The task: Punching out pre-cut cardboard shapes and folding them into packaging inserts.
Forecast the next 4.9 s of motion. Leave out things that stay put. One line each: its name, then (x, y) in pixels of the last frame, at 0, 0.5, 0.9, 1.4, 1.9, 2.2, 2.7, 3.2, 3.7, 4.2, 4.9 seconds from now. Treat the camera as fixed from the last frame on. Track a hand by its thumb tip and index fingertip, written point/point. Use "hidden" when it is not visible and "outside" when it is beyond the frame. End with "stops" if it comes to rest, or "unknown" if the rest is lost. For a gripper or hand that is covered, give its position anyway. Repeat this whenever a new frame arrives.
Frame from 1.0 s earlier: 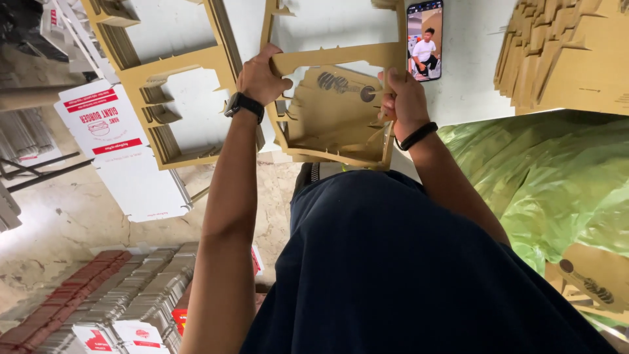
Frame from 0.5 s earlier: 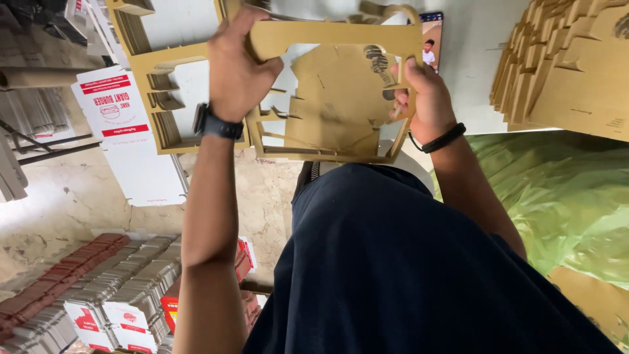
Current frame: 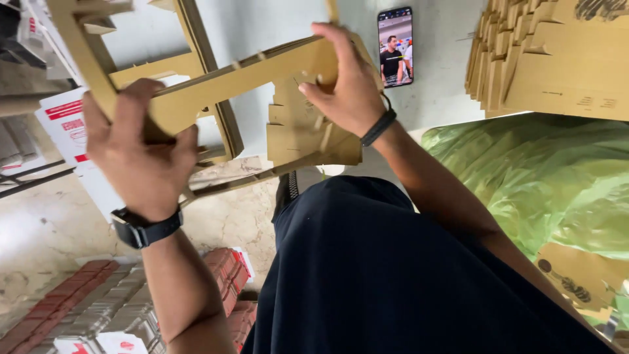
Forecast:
brown cardboard cut-out frame: (241, 79) (124, 97) (71, 111) (9, 89) (147, 76) (151, 72) (160, 72) (146, 76) stops
bunch of printed brown cardboard blanks: (314, 113) (314, 113) (314, 113) (314, 113) (314, 113) (314, 113) (314, 113) (323, 104) (325, 98) (323, 102) (320, 108)
left hand: (183, 128)/(163, 92) (79, 140)/(34, 110) (31, 147)/outside outside (118, 100)/(107, 76) (120, 98)/(114, 76) (123, 97)/(121, 73) (110, 96)/(44, 60) (255, 159)/(255, 144) (281, 157)/(277, 159) (304, 163)/(306, 158)
right hand: (306, 83)/(317, 28) (203, 96)/(189, 59) (148, 115)/(128, 68) (104, 93)/(66, 45) (184, 83)/(188, 55) (187, 80)/(193, 55) (199, 77)/(201, 59) (277, 103)/(290, 92) (325, 121)/(358, 128) (327, 126)/(360, 133) (317, 75)/(332, 46)

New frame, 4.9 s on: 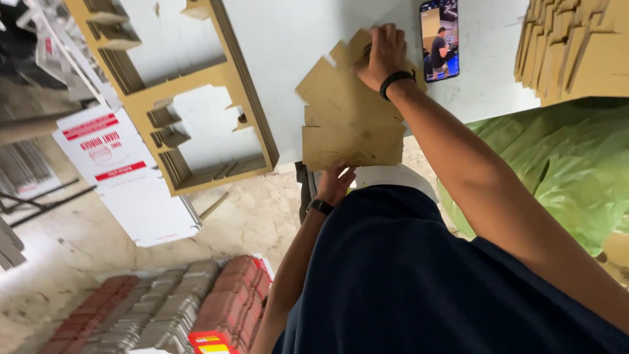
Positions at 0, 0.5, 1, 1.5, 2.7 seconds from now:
bunch of printed brown cardboard blanks: (354, 103) (346, 129) (351, 104) (346, 116) (396, 121)
left hand: (342, 162)/(342, 156) (333, 154)/(320, 149) (329, 137)/(318, 123) (346, 116)/(318, 94) (392, 120)/(381, 111)
right hand: (355, 67)/(371, 36) (345, 103)/(358, 76) (385, 98)/(387, 85) (368, 124)/(373, 103) (447, 135)/(489, 102)

